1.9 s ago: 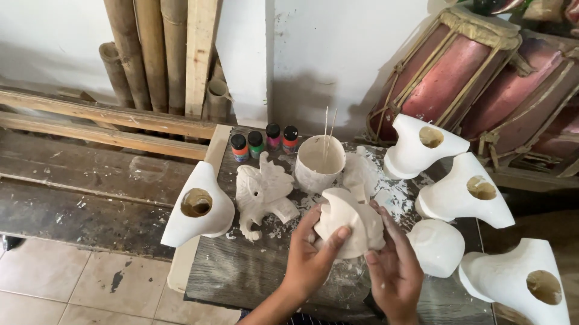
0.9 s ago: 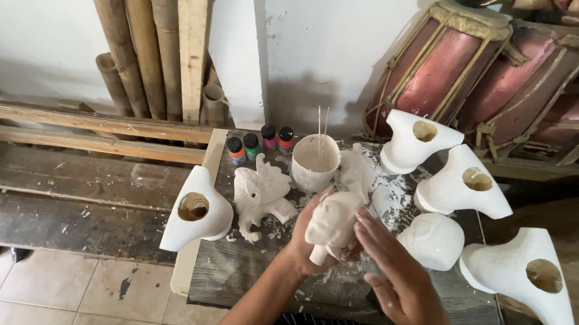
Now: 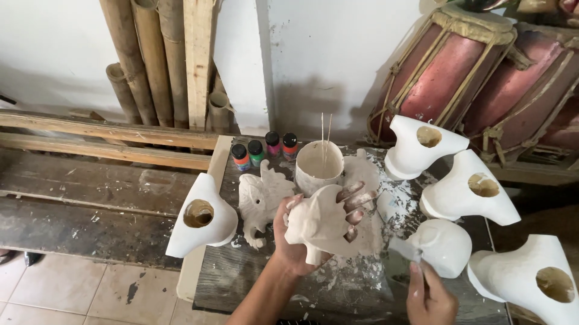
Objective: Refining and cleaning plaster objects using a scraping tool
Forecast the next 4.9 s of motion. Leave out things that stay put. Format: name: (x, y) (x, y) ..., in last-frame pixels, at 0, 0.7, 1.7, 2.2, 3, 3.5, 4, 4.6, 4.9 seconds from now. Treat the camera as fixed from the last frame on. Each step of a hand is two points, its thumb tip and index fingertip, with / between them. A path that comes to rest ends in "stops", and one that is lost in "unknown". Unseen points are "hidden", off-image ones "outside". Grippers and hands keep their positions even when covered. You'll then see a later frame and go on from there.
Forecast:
white plaster puppet head with crest and neck peg: (318, 223) (330, 230) (357, 245) (356, 250) (364, 258) (322, 234) (331, 239) (341, 246) (340, 232)
dark green-grey sandpaper sheet: (401, 265) (365, 244) (386, 244) (386, 243) (390, 246) (414, 230) (346, 226) (353, 214) (343, 228)
left hand: (298, 196)/(332, 199) (311, 198)/(353, 181) (364, 246)/(353, 189) (381, 279)/(360, 191) (385, 302)/(355, 196) (306, 245)/(336, 211) (346, 264)/(346, 218) (352, 267)/(345, 214) (352, 262)/(345, 216)
right hand: (413, 272)/(416, 259) (378, 236)/(375, 213) (368, 261)/(389, 250) (388, 242)/(375, 191) (394, 245)/(368, 208) (446, 220)/(414, 212) (354, 257)/(342, 237) (354, 257)/(346, 235) (346, 256)/(343, 239)

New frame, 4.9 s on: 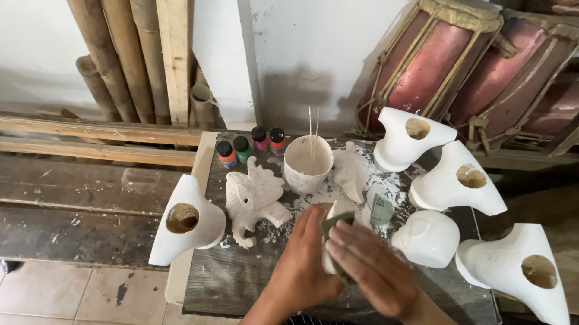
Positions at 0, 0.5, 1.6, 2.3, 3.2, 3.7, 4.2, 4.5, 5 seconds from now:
white plaster puppet head with crest and neck peg: (335, 233) (342, 245) (348, 247) (344, 263) (346, 254) (342, 251) (336, 247) (342, 246) (344, 257)
dark green-grey sandpaper sheet: (337, 229) (347, 215) (373, 212) (363, 229) (353, 204) (357, 210) (349, 212) (371, 195) (363, 215)
left hand: (348, 264)/(340, 217) (352, 253)/(340, 213) (358, 272)/(351, 218) (364, 279)/(357, 230) (362, 268)/(350, 220) (358, 260)/(344, 215) (351, 263)/(341, 218) (355, 275)/(342, 217) (354, 275)/(351, 220)
right hand: (341, 259)/(338, 241) (357, 242)/(345, 223) (384, 226)/(375, 212) (364, 268)/(349, 245) (376, 239)/(351, 217) (362, 242)/(347, 224) (360, 239)/(344, 221) (385, 202)/(379, 183) (364, 257)/(347, 242)

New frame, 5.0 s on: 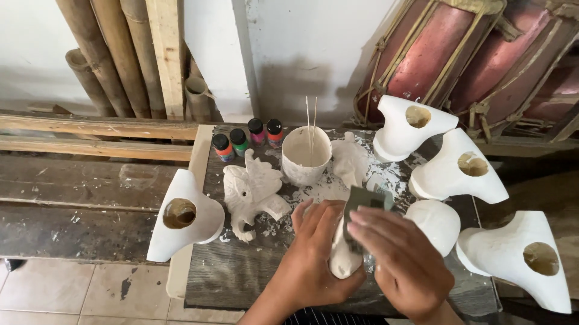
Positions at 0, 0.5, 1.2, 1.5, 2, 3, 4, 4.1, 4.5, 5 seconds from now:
white plaster puppet head with crest and neck peg: (345, 249) (342, 253) (334, 218) (330, 215) (335, 212) (342, 246) (323, 237) (328, 244) (331, 234) (315, 214)
dark green-grey sandpaper sheet: (364, 206) (359, 211) (343, 222) (343, 222) (349, 226) (357, 211) (395, 240) (386, 220) (358, 218) (332, 229)
left hand: (354, 266)/(351, 212) (360, 267)/(353, 219) (342, 258)/(339, 213) (331, 238)/(319, 202) (336, 233)/(326, 200) (359, 264)/(349, 216) (340, 267)/(344, 225) (341, 268)/(347, 225) (298, 211)/(325, 195) (286, 203)/(288, 191)
right hand: (364, 249)/(348, 234) (348, 255)/(345, 240) (339, 258)/(327, 244) (353, 246)/(335, 232) (355, 258)/(333, 241) (373, 239)/(347, 224) (402, 246)/(397, 236) (404, 233)/(401, 217) (376, 230)/(366, 212) (341, 260)/(325, 246)

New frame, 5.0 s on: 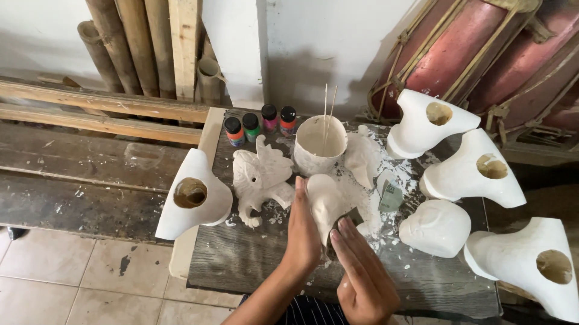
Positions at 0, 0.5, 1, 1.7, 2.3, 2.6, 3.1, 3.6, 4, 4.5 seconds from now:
white plaster puppet head with crest and neck peg: (326, 206) (322, 201) (324, 200) (327, 193) (338, 192) (313, 185) (326, 208) (336, 214) (336, 217) (328, 208)
dark green-grey sandpaper sheet: (346, 222) (345, 216) (349, 215) (350, 200) (362, 202) (334, 224) (383, 221) (397, 217) (358, 210) (356, 219)
left hand: (298, 192)/(299, 182) (293, 190)/(297, 177) (294, 189)/(297, 172) (306, 182)/(328, 168) (324, 185)/(342, 175) (286, 163)/(287, 152) (312, 166)/(347, 177) (319, 179)/(353, 188) (329, 185)/(340, 188) (307, 187)/(328, 186)
right hand: (353, 254)/(339, 238) (351, 257)/(337, 231) (357, 253)/(341, 228) (359, 243)/(343, 217) (365, 241)/(348, 217) (357, 256)/(344, 239) (402, 231)/(404, 216) (412, 233)/(412, 217) (370, 240)/(359, 218) (357, 257)/(354, 238)

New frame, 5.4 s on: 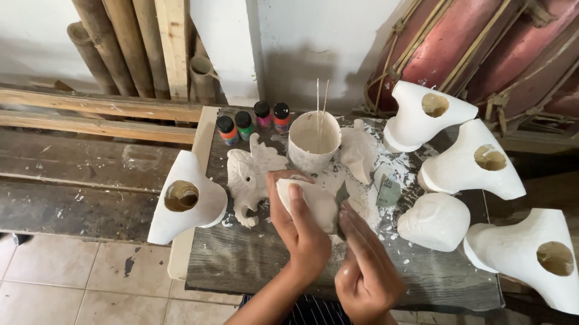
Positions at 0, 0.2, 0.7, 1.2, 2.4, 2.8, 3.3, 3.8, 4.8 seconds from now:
white plaster puppet head with crest and neck peg: (315, 204) (324, 206) (314, 188) (318, 189) (319, 190) (329, 207) (324, 206) (326, 213) (321, 206)
dark green-grey sandpaper sheet: (342, 199) (344, 191) (342, 194) (341, 188) (383, 212) (398, 207) (345, 200) (377, 216) (345, 200)
left hand: (290, 190)/(307, 183) (298, 192)/(312, 184) (292, 177)/(309, 178) (298, 176)/(313, 172) (295, 155)/(318, 157) (310, 167)/(326, 174) (311, 173)/(323, 180) (310, 173)/(334, 181) (292, 180)/(316, 180)
right hand: (354, 234)/(343, 217) (360, 225)/(348, 209) (357, 232)/(344, 208) (367, 220)/(344, 197) (401, 199)/(394, 188) (412, 190)/(418, 180) (351, 219)/(344, 203) (368, 218)/(368, 204) (362, 240)/(344, 215)

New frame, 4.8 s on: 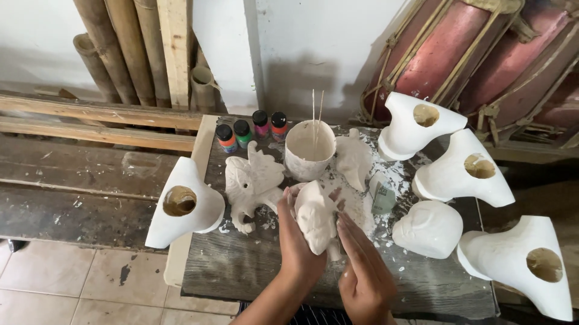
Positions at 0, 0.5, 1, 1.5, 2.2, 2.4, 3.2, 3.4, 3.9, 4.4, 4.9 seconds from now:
white plaster puppet head with crest and neck peg: (317, 217) (326, 218) (331, 238) (317, 220) (312, 222) (315, 228) (321, 235) (330, 239) (324, 232) (306, 222) (327, 227)
dark green-grey sandpaper sheet: (339, 211) (335, 242) (337, 199) (337, 222) (333, 227) (336, 227) (373, 222) (354, 221) (340, 216) (329, 221) hidden
left hand: (288, 191)/(312, 191) (316, 207)/(329, 197) (325, 216)/(341, 194) (319, 214)/(320, 182) (306, 206)/(318, 178) (318, 220)/(322, 184) (308, 223)/(321, 193) (330, 226)/(337, 202) (328, 228)/(323, 200) (305, 214)/(307, 189) (321, 216)/(328, 189)
right hand: (356, 250)/(338, 225) (366, 263)/(343, 242) (364, 232)/(338, 209) (354, 252)/(340, 232) (335, 267)/(329, 242) (345, 261)/(336, 240) (392, 218)/(379, 203) (356, 233)/(350, 214) (362, 258)/(342, 226) (347, 261)/(327, 239) (365, 223)/(353, 203)

